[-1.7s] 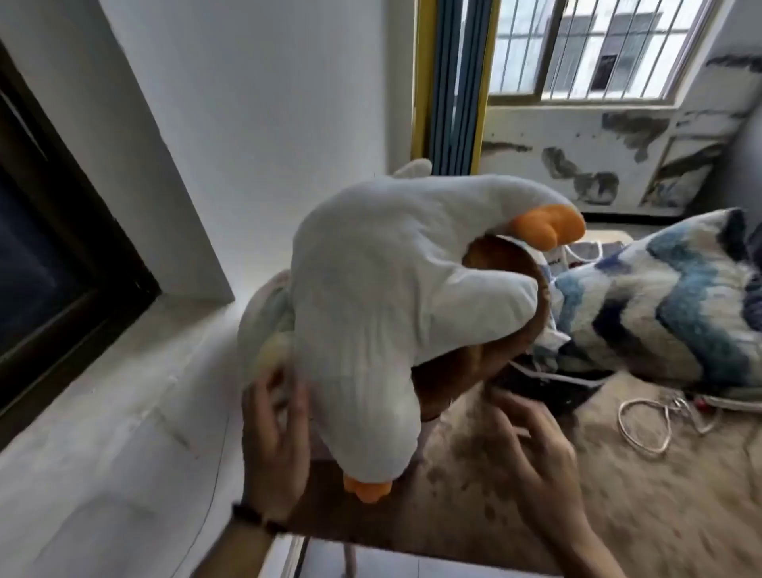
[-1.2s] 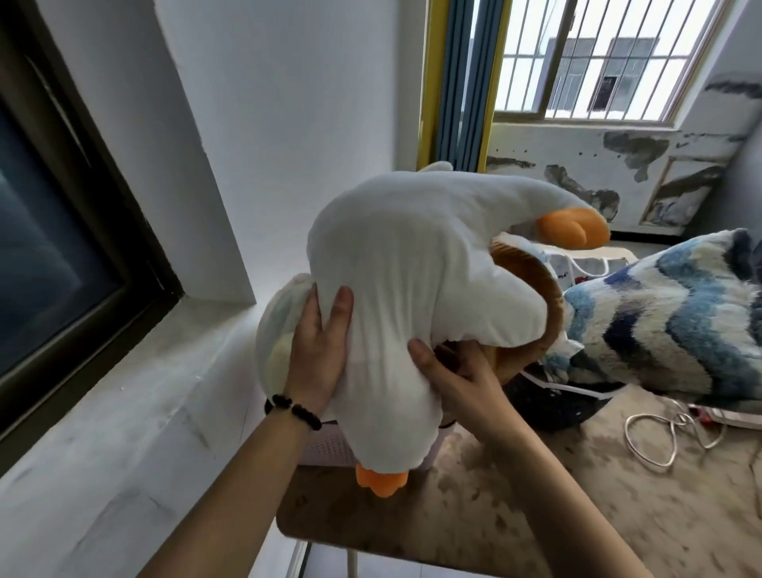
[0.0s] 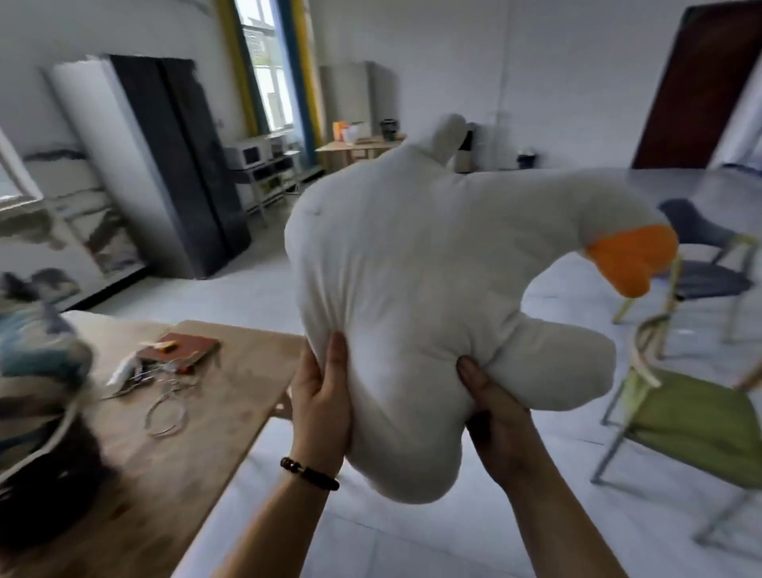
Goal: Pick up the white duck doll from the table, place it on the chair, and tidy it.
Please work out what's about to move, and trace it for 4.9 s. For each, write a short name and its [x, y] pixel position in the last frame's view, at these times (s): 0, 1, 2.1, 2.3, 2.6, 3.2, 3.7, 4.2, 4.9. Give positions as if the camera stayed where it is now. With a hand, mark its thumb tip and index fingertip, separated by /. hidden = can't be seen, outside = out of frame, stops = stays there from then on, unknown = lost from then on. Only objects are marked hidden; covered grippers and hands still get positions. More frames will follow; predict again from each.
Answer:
white plush duck doll: [411, 298] [620, 202] [668, 166] [700, 168] [721, 175] [682, 239] [686, 228] [686, 233] [682, 239]
left hand: [337, 333]/[340, 320] [575, 204]/[576, 202] [651, 160]/[649, 161] [688, 158]/[689, 155] [727, 168]/[716, 167] [672, 234]/[662, 238] [686, 219]/[688, 219] [688, 221]/[684, 221] [674, 241]/[684, 234]
right hand: [462, 366]/[453, 329] [633, 208]/[640, 215] [665, 169]/[682, 172] [685, 169]/[709, 177] [702, 183]/[718, 180] [650, 249]/[665, 245] [690, 242]/[705, 258] [686, 239]/[694, 254] [684, 254]/[688, 261]

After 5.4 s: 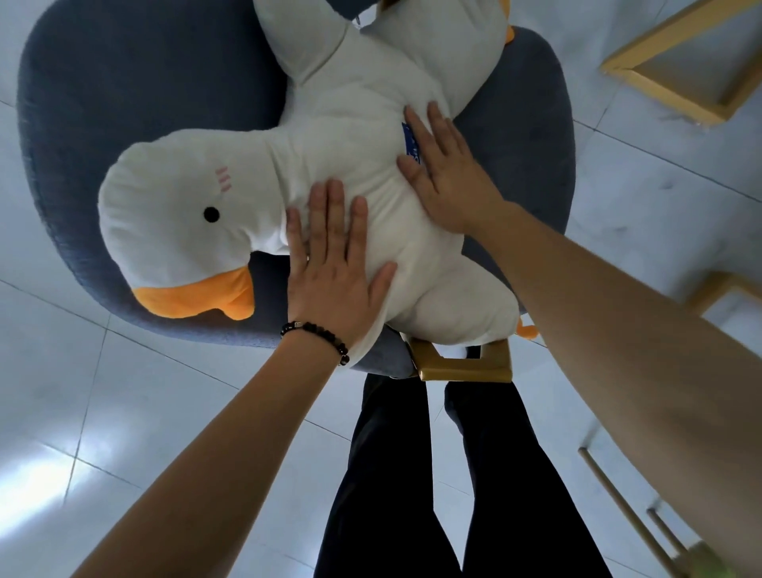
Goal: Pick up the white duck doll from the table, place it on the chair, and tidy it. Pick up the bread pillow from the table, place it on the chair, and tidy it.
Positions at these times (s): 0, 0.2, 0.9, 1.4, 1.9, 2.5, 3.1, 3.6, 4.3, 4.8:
white plush duck doll: [351, 173] [362, 160] [352, 183] [350, 164] [356, 184] [404, 182] stops
left hand: [388, 255]/[351, 194] [413, 194]/[398, 128] [376, 108]/[349, 48] [395, 252]/[375, 192] [371, 309]/[362, 269] [401, 577]/[291, 368] unknown
right hand: [403, 157]/[414, 111] [432, 222]/[464, 177] [401, 211]/[429, 160] [407, 96]/[433, 44] [428, 287]/[456, 230] [707, 387]/[706, 263] unknown

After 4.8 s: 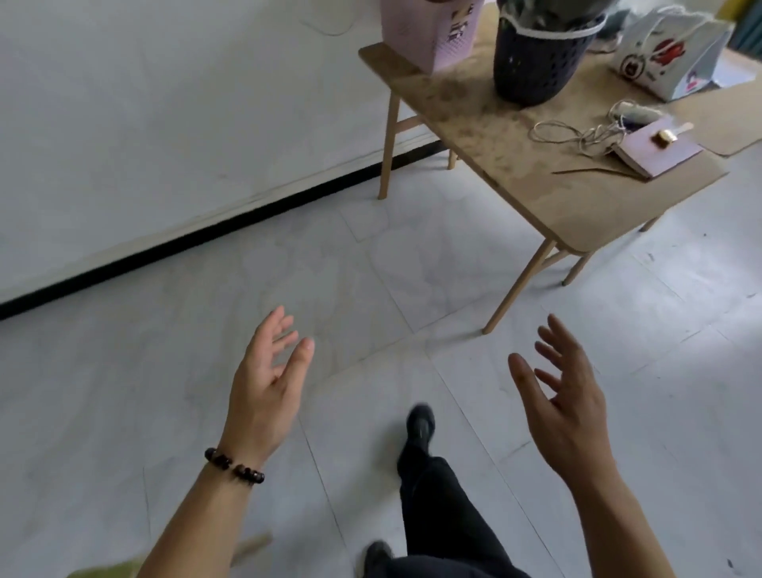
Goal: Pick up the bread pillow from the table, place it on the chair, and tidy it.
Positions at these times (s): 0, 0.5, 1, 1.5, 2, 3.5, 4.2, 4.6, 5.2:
bread loaf pillow: hidden outside outside outside outside [141, 135] outside outside outside
left hand: [305, 342]/[282, 308] [342, 82]/[323, 77] [366, 2]/outside outside outside/[406, 12] [260, 122]/[271, 136] outside outside outside
right hand: [516, 361]/[549, 317] [447, 91]/[465, 68] [431, 9]/outside outside outside [42, 138]/[93, 180] outside outside outside

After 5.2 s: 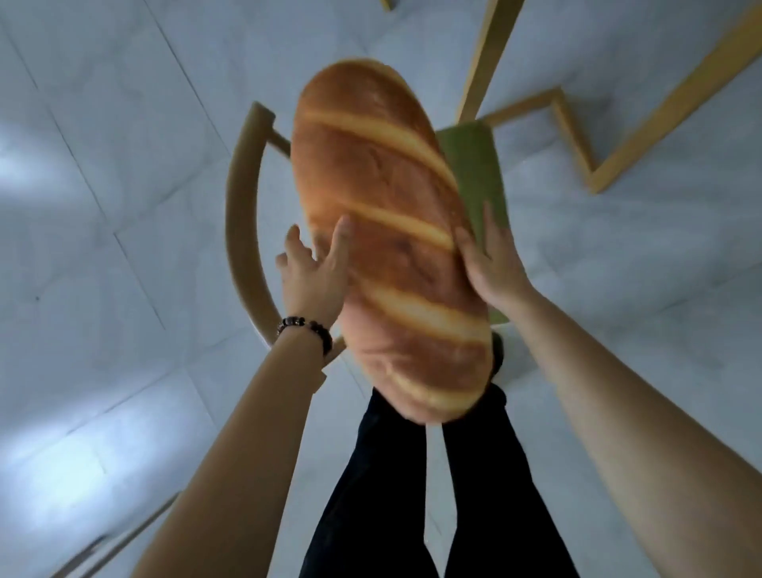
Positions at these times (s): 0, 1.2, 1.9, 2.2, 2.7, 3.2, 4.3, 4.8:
bread loaf pillow: [391, 238] [357, 249] [347, 229] [345, 232] [342, 231] [345, 234] [344, 230] hidden
left hand: [348, 216]/[299, 224] [372, 173]/[322, 135] [364, 158]/[350, 126] [347, 142]/[346, 122] [351, 145]/[352, 125] [356, 206]/[358, 175] [356, 150]/[353, 127] unknown
right hand: [457, 221]/[483, 199] [413, 243]/[426, 228] [373, 264]/[408, 228] [380, 163]/[407, 157] [377, 338]/[403, 292] [352, 312]/[387, 269] [347, 265]/[404, 224] unknown

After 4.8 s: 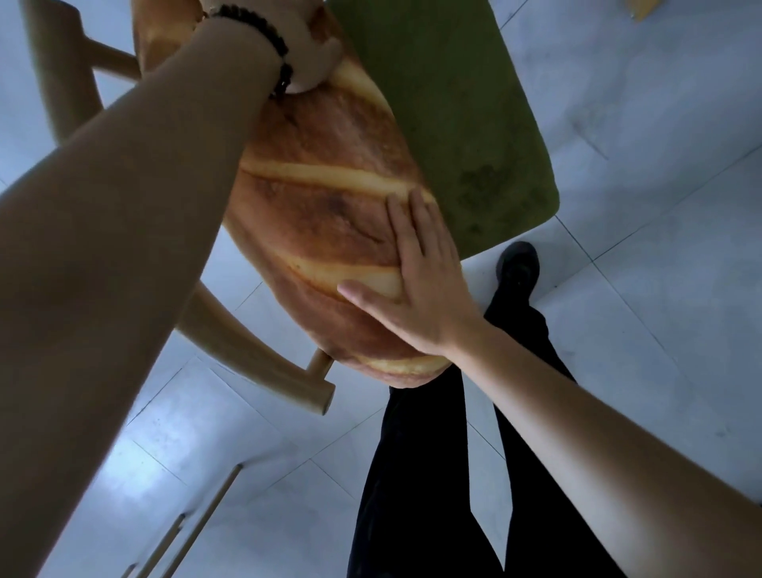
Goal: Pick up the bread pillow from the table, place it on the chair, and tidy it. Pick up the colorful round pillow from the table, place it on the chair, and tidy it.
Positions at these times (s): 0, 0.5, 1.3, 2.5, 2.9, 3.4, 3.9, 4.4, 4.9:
bread loaf pillow: hidden hidden [302, 197] [351, 265] stops

